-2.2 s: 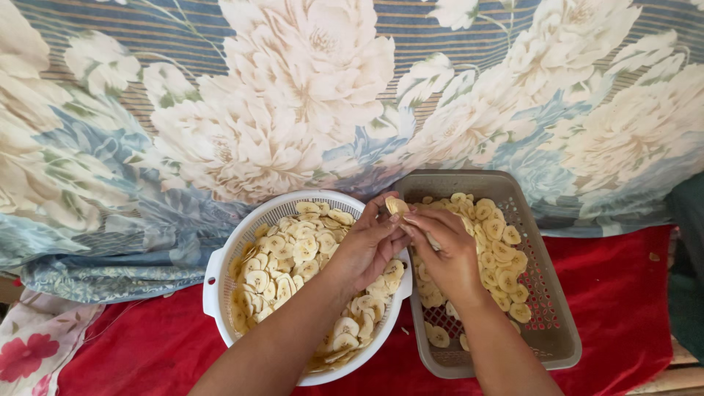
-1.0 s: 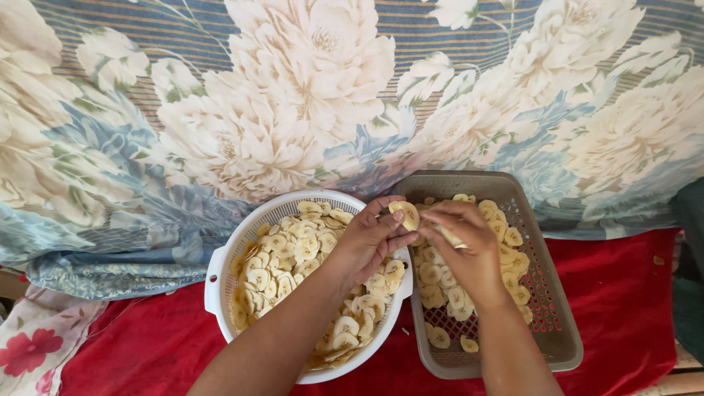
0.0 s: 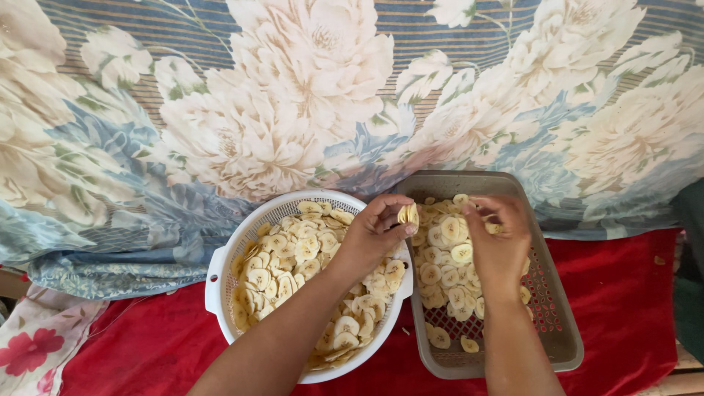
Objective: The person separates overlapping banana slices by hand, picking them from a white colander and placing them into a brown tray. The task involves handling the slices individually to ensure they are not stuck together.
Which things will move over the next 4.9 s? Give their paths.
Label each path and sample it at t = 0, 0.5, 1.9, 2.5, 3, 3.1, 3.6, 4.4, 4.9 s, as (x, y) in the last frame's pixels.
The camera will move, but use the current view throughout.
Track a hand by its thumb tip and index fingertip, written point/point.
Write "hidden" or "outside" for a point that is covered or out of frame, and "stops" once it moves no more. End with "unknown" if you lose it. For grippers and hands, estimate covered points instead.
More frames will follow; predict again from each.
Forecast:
clump of banana slices: (408, 216) (412, 220) (407, 215) (404, 214) (409, 218) (409, 219) (391, 218) (399, 218) (402, 222)
left hand: (414, 228)/(412, 203) (416, 233)/(418, 205) (404, 219)/(410, 203) (402, 216)/(410, 206) (411, 225)/(410, 218) (412, 227)/(412, 217) (403, 215)/(411, 218) (386, 211)/(393, 190) (389, 210)/(399, 190)
right hand: (466, 208)/(472, 200) (428, 228)/(424, 215) (430, 221)/(429, 212) (472, 206)/(474, 200) (431, 220)/(433, 208) (431, 223)/(431, 210) (444, 219)/(439, 211) (401, 237)/(400, 218) (422, 219)/(418, 211)

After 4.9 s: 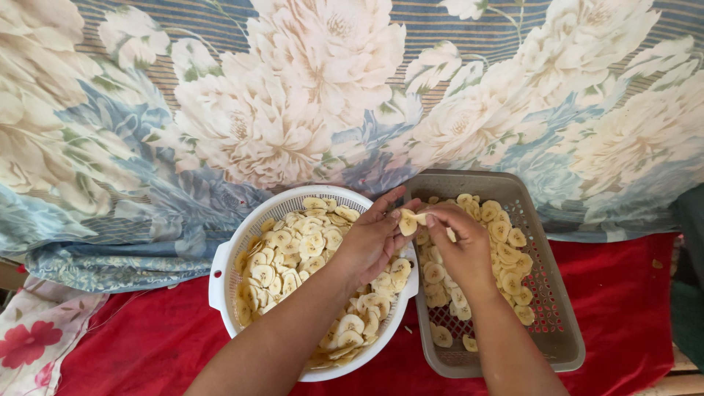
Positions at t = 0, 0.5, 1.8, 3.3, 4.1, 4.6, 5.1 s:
clump of banana slices: (408, 222) (404, 212) (452, 209) hidden hidden hidden hidden
clump of banana slices: hidden hidden hidden (378, 212) (414, 205) (404, 195) (406, 194)
left hand: (396, 210)/(406, 191) (396, 215)/(395, 183) (393, 193)/(400, 169) (365, 206)/(378, 201) (404, 215)/(414, 186) (400, 216)/(399, 178) (393, 204)/(403, 175)
right hand: (429, 220)/(424, 212) (426, 224)/(430, 208) (462, 206)/(460, 195) (411, 238)/(411, 217) (428, 222)/(427, 211) (414, 237)/(414, 217) (452, 218)/(448, 216)

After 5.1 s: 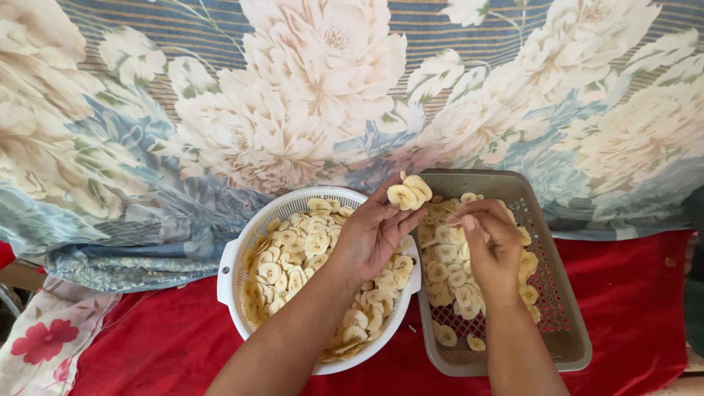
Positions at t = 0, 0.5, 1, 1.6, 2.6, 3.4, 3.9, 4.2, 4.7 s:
clump of banana slices: (409, 194) (419, 216) (425, 213) (422, 212) (418, 205) (419, 213) (417, 208) (413, 207) (420, 212)
left hand: (396, 204)/(407, 175) (402, 201)/(430, 205) (397, 201)/(423, 200) (402, 208)/(419, 196) (411, 224)/(414, 189) (413, 232)/(418, 197) (406, 214)/(412, 188) (397, 204)/(409, 191) (408, 213)/(419, 200)
right hand: (457, 218)/(453, 215) (420, 230)/(420, 208) (426, 228)/(429, 217) (434, 226)/(431, 215) (446, 215)/(454, 206) (421, 230)/(432, 215) (430, 232)/(439, 226) (468, 211)/(470, 201) (425, 223)/(425, 209)

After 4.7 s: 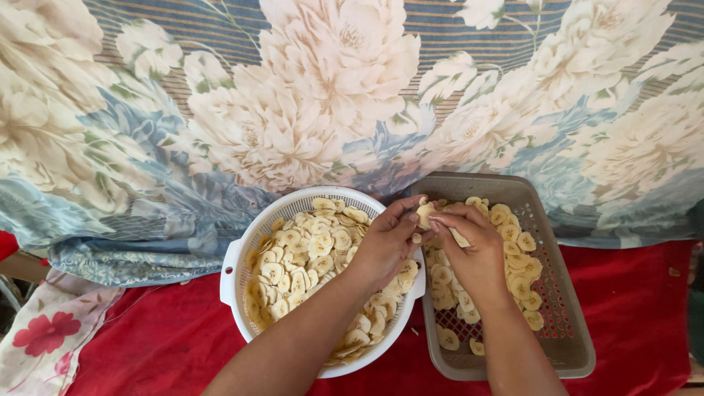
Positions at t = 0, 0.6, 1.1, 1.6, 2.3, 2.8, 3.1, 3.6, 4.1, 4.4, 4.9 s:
clump of banana slices: (427, 215) (427, 216) (426, 214) (428, 217) (422, 220) (426, 226) (423, 217) (426, 220) (433, 219) (427, 224) (447, 219)
left hand: (414, 215)/(425, 202) (411, 213)/(423, 200) (417, 221)/(425, 199) (420, 222)/(423, 200) (415, 220)/(419, 200) (425, 225)/(424, 200) (415, 220)/(415, 195) (425, 246)/(421, 193) (426, 231)/(417, 189) (421, 229)/(414, 186) (424, 217)/(413, 176)
right hand: (432, 226)/(433, 212) (455, 215)/(455, 211) (432, 231)/(435, 211) (453, 215)/(452, 206) (476, 212)/(473, 201) (435, 228)/(439, 215) (474, 211)/(478, 204) (432, 226)/(441, 213) (441, 223)/(442, 214) (474, 211)/(477, 207) (453, 221)/(454, 215)

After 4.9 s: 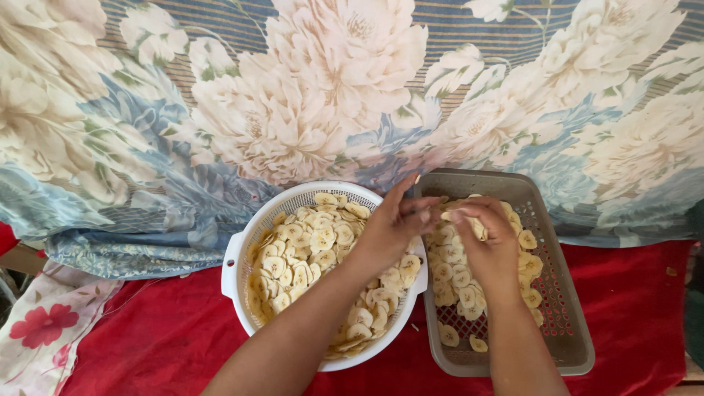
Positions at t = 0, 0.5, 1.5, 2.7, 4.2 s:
clump of banana slices: hidden hidden (300, 303) (395, 226) (440, 215)
left hand: (426, 213)/(415, 172) (361, 199)/(368, 189) (305, 318)/(305, 285) (400, 218)/(402, 207) (430, 227)/(437, 193)
right hand: (454, 217)/(456, 212) (486, 205)/(496, 205) (484, 207)/(491, 205) (431, 229)/(433, 208) (467, 207)/(465, 198)

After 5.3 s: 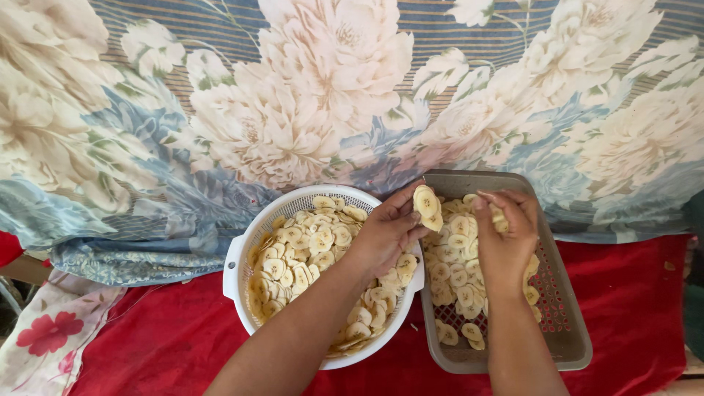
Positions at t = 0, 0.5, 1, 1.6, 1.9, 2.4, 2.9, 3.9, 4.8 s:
left hand: (417, 216)/(424, 185) (417, 212)/(431, 195) (425, 217)/(428, 187) (426, 223)/(433, 201) (425, 222)/(432, 193) (421, 215)/(429, 193) (405, 203)/(415, 184) (414, 215)/(421, 195) (405, 205)/(416, 188)
right hand: (475, 202)/(477, 193) (442, 213)/(444, 204) (465, 204)/(469, 197) (452, 207)/(452, 198) (469, 202)/(471, 197) (457, 206)/(461, 196) (428, 228)/(424, 212) (456, 214)/(452, 202) (498, 200)/(508, 197)

